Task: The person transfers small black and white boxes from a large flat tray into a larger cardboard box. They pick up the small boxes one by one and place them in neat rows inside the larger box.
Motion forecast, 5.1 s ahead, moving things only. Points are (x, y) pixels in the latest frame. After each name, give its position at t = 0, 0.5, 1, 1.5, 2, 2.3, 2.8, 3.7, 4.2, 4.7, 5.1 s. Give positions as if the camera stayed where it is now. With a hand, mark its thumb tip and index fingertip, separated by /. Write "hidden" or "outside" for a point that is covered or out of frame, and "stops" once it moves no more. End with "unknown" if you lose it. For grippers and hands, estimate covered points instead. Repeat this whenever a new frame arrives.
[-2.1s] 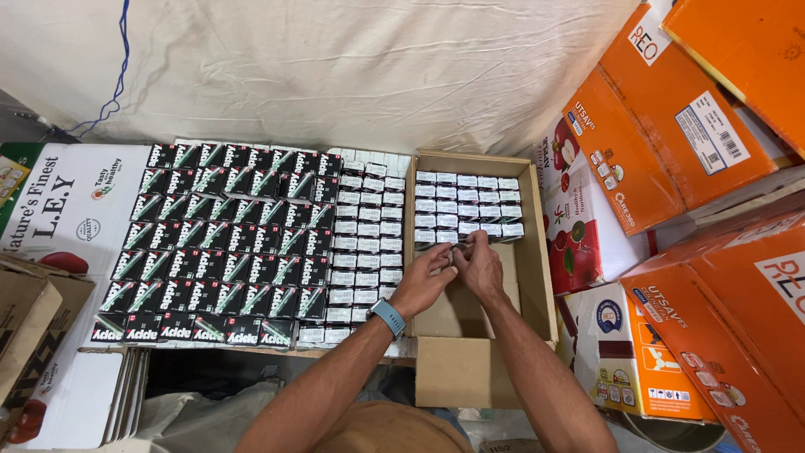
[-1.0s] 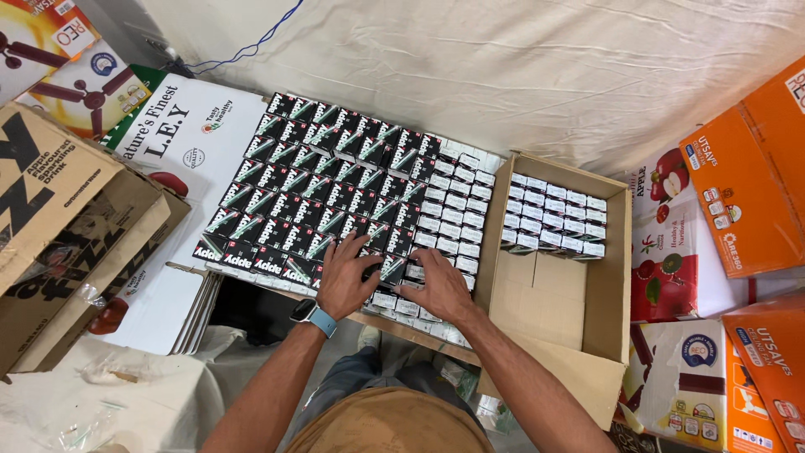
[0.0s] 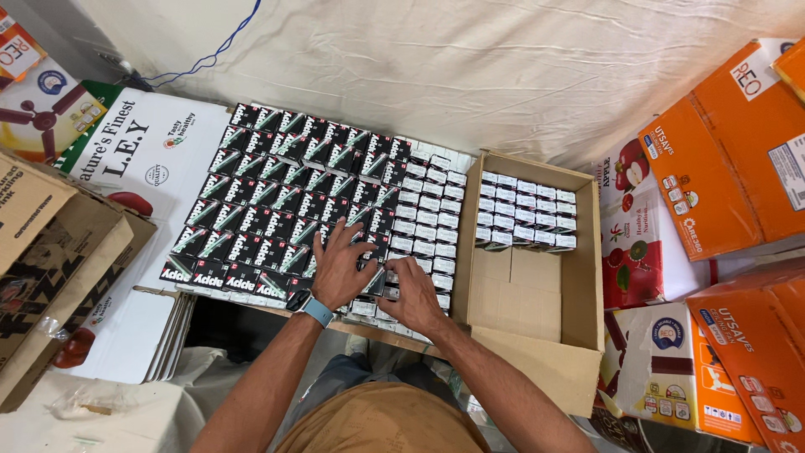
small black Appy drink carton: (375, 282) (390, 282) (429, 254) (529, 251) (521, 250) stops
small black Appy drink carton: (379, 248) (379, 248) (379, 248) (379, 248) (379, 248) (379, 248) (379, 248) (379, 248) (377, 248) (429, 238) (519, 246)
left hand: (373, 260)/(375, 250) (390, 255)/(394, 251) (426, 250)/(422, 231) (526, 250)/(525, 233) (527, 255)/(517, 254) (528, 257)/(521, 259) (531, 256)/(532, 254) (359, 247)/(362, 235) (359, 254)/(361, 241) (420, 241)/(417, 217) (510, 252)/(520, 223)
right hand: (380, 301)/(386, 268) (389, 305)/(388, 270) (432, 274)/(446, 240) (543, 256)/(557, 230) (531, 259)/(533, 239) (530, 257)/(533, 237) (534, 260)/(538, 238) (383, 263)/(386, 239) (376, 268)/(389, 240) (431, 262)/(443, 226) (527, 255)/(536, 230)

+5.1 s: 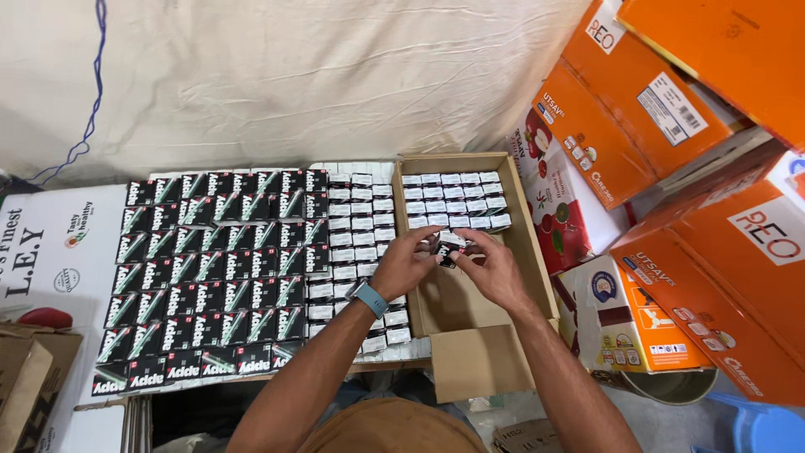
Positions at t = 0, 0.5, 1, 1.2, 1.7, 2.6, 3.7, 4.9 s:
small black Appy drink carton: (449, 248) (488, 243) (480, 234) stops
small black Appy drink carton: (317, 258) (317, 258) (317, 258) (317, 258) (317, 258) (317, 258) (326, 271) (508, 227)
left hand: (439, 258)/(441, 227) (475, 257)/(470, 241) (471, 258)/(465, 240) (468, 257)/(462, 239) (454, 244)/(454, 224) (295, 275)/(299, 259) (307, 278)/(305, 259) (504, 240)/(503, 223)
right hand: (455, 257)/(457, 230) (498, 253)/(493, 233) (488, 244)/(489, 225) (484, 243)/(488, 228) (490, 239)/(495, 225) (334, 271)/(329, 248) (323, 293)/(325, 255) (517, 228)/(511, 229)

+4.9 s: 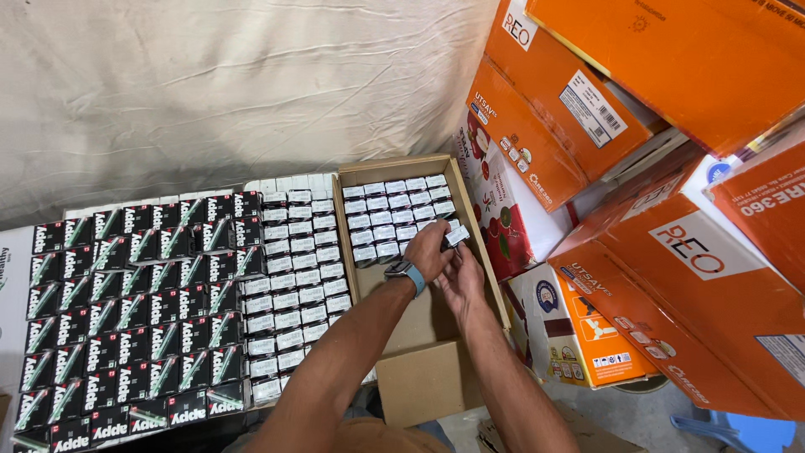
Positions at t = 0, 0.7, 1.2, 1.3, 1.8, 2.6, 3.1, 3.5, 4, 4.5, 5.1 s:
small black Appy drink carton: (218, 234) (218, 234) (218, 234) (218, 234) (218, 234) (218, 234) (221, 237) (225, 240) (308, 260) (385, 269) (367, 271)
left hand: (452, 252)/(448, 234) (445, 255)/(452, 236) (435, 269)/(443, 245) (432, 267)/(440, 245) (399, 267)/(403, 237) (200, 311)/(196, 285) (186, 285)/(172, 259) (188, 274)/(180, 252) (283, 274)/(283, 248) (348, 288)/(349, 262) (361, 305)/(346, 257)
right hand: (458, 242)/(454, 242) (449, 237)/(452, 246) (446, 240)/(451, 244) (447, 242)/(450, 247) (440, 240)/(437, 250) (253, 280)/(262, 253) (206, 264)/(212, 214) (219, 258)/(210, 219) (299, 276)/(308, 240) (390, 287)/(392, 255) (374, 281)/(369, 260)

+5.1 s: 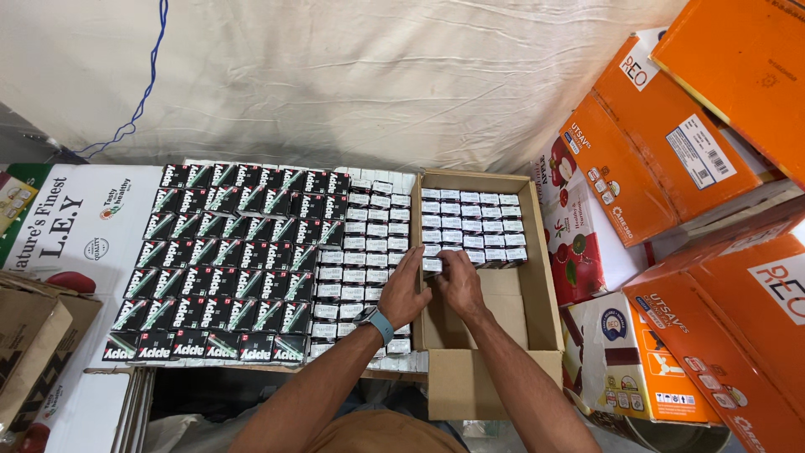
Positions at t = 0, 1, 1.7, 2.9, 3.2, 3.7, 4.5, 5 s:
small black Appy drink carton: (332, 233) (332, 233) (332, 233) (330, 238) (333, 243) (363, 256) (462, 273) (456, 268)
left hand: (428, 292)/(424, 246) (428, 293)/(423, 246) (376, 268)/(368, 239) (304, 255)/(307, 244) (302, 250)/(306, 240) (349, 253)/(348, 241) (431, 288)/(431, 270) (429, 295)/(439, 270)
right hand: (438, 277)/(437, 256) (437, 282)/(440, 258) (413, 248)/(405, 242) (325, 253)/(331, 228) (324, 261)/(330, 230) (353, 276)/(359, 238) (465, 290)/(476, 268) (459, 281)/(465, 259)

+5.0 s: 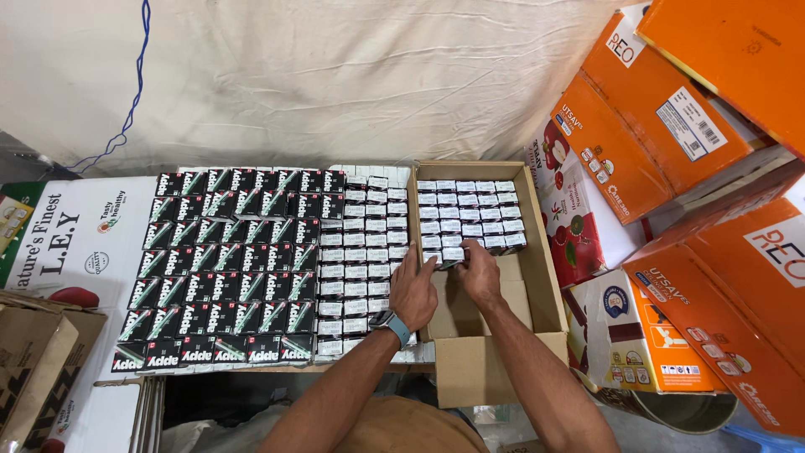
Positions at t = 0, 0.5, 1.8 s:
small black Appy drink carton: (453, 255) (452, 256) (437, 254)
left hand: (428, 283)/(436, 258) (428, 283)/(438, 257) (298, 219)/(295, 215)
right hand: (457, 268)/(461, 246) (457, 267)/(458, 251) (333, 213)/(335, 185)

